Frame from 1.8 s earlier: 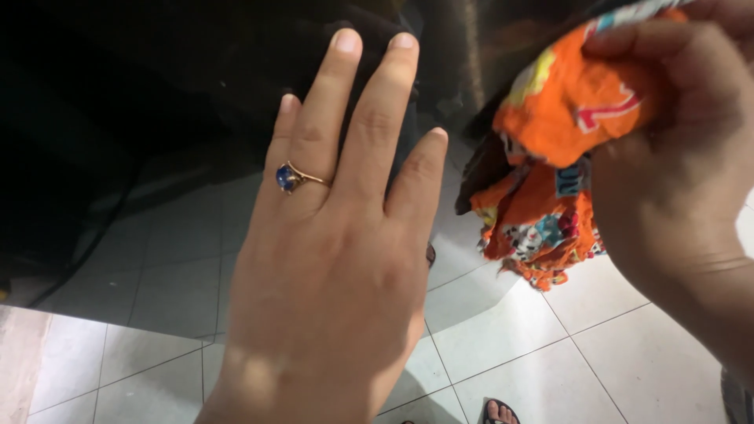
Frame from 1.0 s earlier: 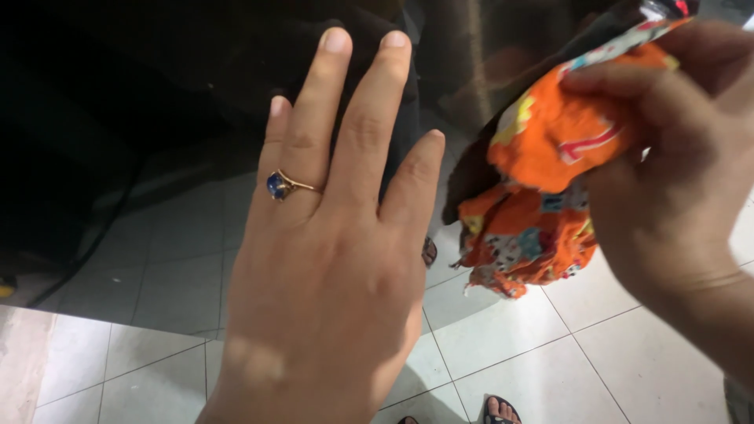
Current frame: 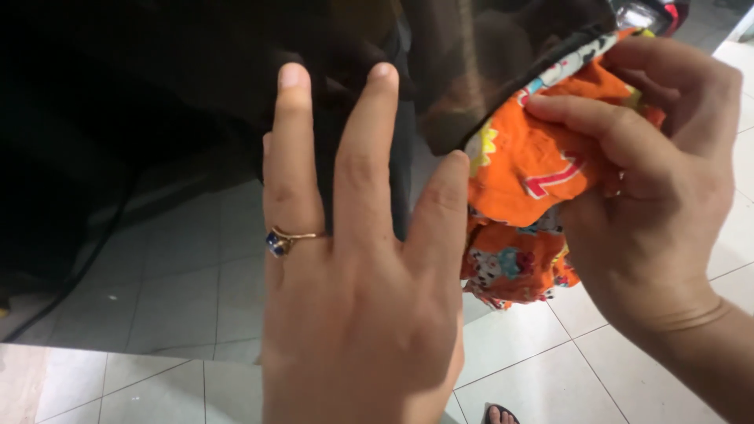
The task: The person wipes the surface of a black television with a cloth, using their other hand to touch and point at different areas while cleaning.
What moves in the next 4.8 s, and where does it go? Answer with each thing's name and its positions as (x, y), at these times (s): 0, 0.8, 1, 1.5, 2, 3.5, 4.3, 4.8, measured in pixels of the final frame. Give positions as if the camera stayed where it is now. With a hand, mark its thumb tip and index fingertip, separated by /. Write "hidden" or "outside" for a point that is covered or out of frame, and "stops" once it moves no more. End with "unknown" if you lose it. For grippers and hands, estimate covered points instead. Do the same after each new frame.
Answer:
orange cartoon-print cloth: (536, 177) (536, 173) (543, 182) (537, 154) (552, 179) (527, 206) (524, 208) (538, 160)
left hand: (450, 198)/(443, 162) (506, 183)/(489, 150) (494, 185)/(487, 155) (514, 174)/(504, 131) (498, 185)/(495, 146) (472, 202)/(483, 155) (469, 206)/(475, 161) (480, 202)/(479, 154)
right hand: (572, 143)/(547, 117) (556, 179)/(522, 116) (575, 178)/(548, 130) (513, 164)/(504, 120) (576, 186)/(553, 124) (527, 218)/(523, 152) (505, 218)/(521, 154) (565, 176)/(555, 106)

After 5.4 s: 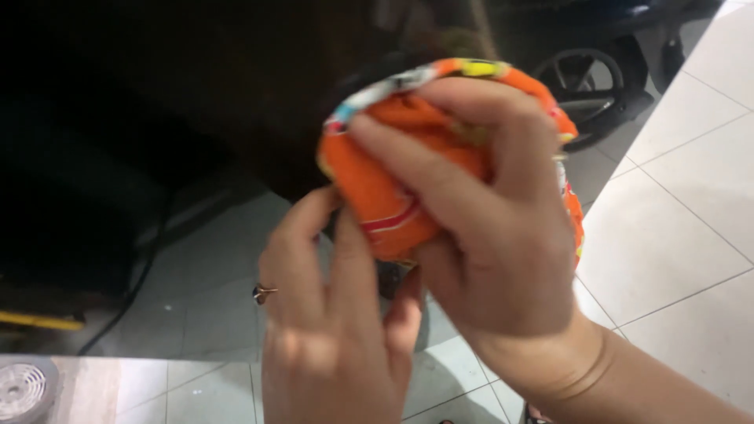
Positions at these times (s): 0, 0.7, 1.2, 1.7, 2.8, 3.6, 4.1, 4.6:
orange cartoon-print cloth: (430, 153) (233, 207) (270, 185) (262, 188) (206, 225) (191, 237) (181, 251) (173, 246)
left hand: (408, 285)/(353, 200) (122, 254)/(113, 223) (174, 258)/(130, 192) (329, 187)/(160, 170) (260, 213)/(127, 193) (258, 206)/(116, 198) (241, 223)/(115, 215) (251, 206)/(109, 174)
right hand: (390, 189)/(368, 127) (337, 246)/(244, 193) (273, 274)/(238, 255) (352, 243)/(350, 256) (364, 243)/(303, 242) (342, 235)/(277, 195) (383, 212)/(275, 179) (373, 202)/(269, 172)

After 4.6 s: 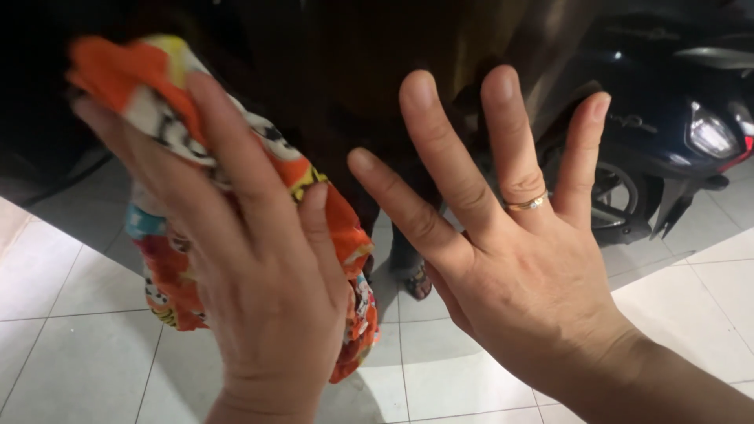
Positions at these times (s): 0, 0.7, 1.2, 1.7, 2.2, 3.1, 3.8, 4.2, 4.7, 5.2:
orange cartoon-print cloth: (230, 194) (207, 237) (213, 231) (199, 246) (220, 275) (220, 283) (240, 275) (296, 262) (315, 266) (315, 271)
left hand: (318, 184)/(206, 94) (250, 220)/(137, 162) (256, 218)/(203, 141) (254, 205)/(253, 129) (310, 242)/(314, 186) (299, 248)/(300, 184) (301, 271)/(308, 204) (353, 271)/(384, 210) (381, 289)/(421, 226) (381, 294)/(422, 234)
right hand: (431, 228)/(358, 159) (435, 212)/(355, 151) (418, 215)/(336, 154) (419, 225)/(331, 161) (418, 237)/(333, 160) (414, 242)/(332, 158) (401, 261)/(341, 191) (396, 319)/(399, 293) (364, 325)/(376, 277) (344, 341)/(361, 309)

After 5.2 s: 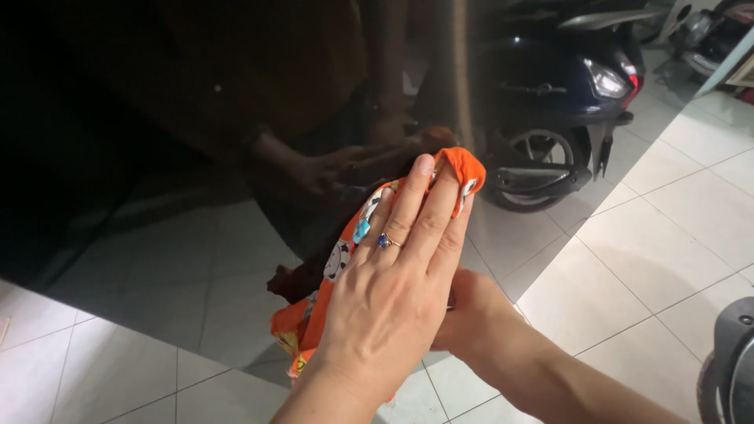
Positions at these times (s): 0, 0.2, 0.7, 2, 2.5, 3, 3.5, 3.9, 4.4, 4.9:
orange cartoon-print cloth: (365, 253) (373, 255) (456, 228) (489, 203) (488, 209) (474, 244) (450, 260) (450, 275) (434, 288) (457, 279)
left hand: (431, 259)/(461, 189) (438, 262)/(462, 186) (424, 250)/(445, 181) (397, 225)/(426, 163) (435, 219)/(460, 152) (421, 260)/(455, 194) (423, 274)/(437, 213) (405, 274)/(433, 231) (411, 295)/(427, 248) (399, 278)/(435, 235)
right hand: (399, 323)/(399, 294) (408, 295)/(418, 293) (491, 236)/(486, 195) (506, 208)/(513, 159) (513, 218)/(562, 159) (477, 246)/(524, 195) (461, 233)/(508, 189) (476, 258)/(518, 224) (413, 289)/(463, 245) (486, 263)/(542, 222)

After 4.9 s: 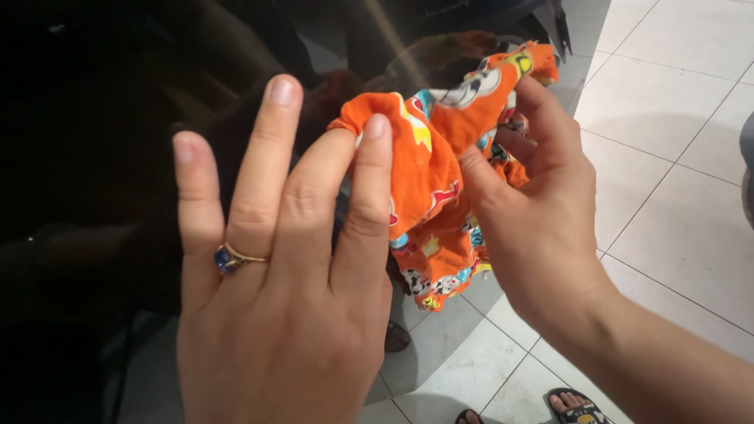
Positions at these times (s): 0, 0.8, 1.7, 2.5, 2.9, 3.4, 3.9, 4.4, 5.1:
orange cartoon-print cloth: (436, 177) (436, 183) (436, 200) (438, 218) (454, 210) (469, 213) (479, 196) (445, 242) (464, 225)
left hand: (365, 200)/(369, 124) (345, 232)/(339, 172) (352, 248)/(342, 180) (358, 267)/(340, 218) (367, 239)/(358, 169) (360, 254)/(364, 179) (355, 241)/(355, 175) (351, 241)/(351, 174) (343, 231)/(351, 184)
right hand: (463, 150)/(496, 77) (430, 228)/(439, 123) (408, 237)/(399, 160) (413, 224)/(428, 164) (418, 209)/(447, 137) (426, 211)/(469, 149) (435, 184)/(467, 122) (398, 255)/(423, 191) (429, 226)/(464, 169)

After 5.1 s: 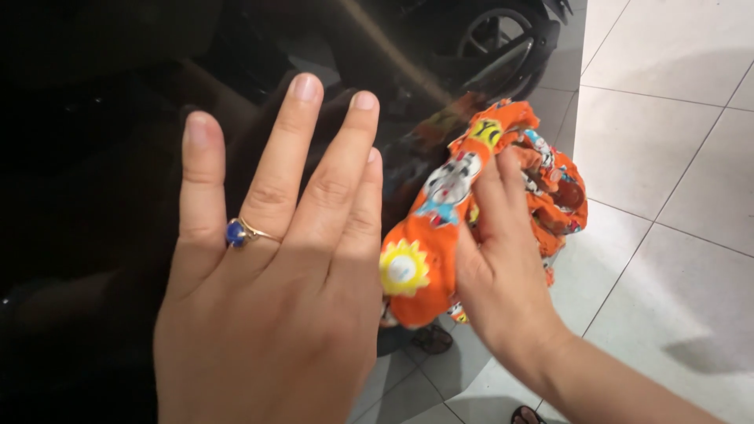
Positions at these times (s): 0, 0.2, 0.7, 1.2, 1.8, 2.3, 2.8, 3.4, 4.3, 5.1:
orange cartoon-print cloth: (483, 206) (471, 199) (489, 160) (467, 157) (472, 149) (460, 51) (450, 25) outside (432, 74) (456, 58)
left hand: (358, 216)/(361, 165) (375, 219)/(363, 167) (374, 211)/(354, 161) (370, 213)/(361, 182) (348, 160)/(326, 87) (308, 143)/(283, 75) (301, 108)/(255, 32) (318, 101)/(266, 41) (321, 135)/(272, 14) (295, 136)/outside
right hand: (446, 211)/(476, 148) (423, 214)/(446, 137) (460, 146)/(467, 93) (385, 207)/(412, 120) (435, 177)/(463, 91) (374, 172)/(335, 63) (417, 89)/outside (400, 89)/outside (425, 116)/outside (443, 7)/outside

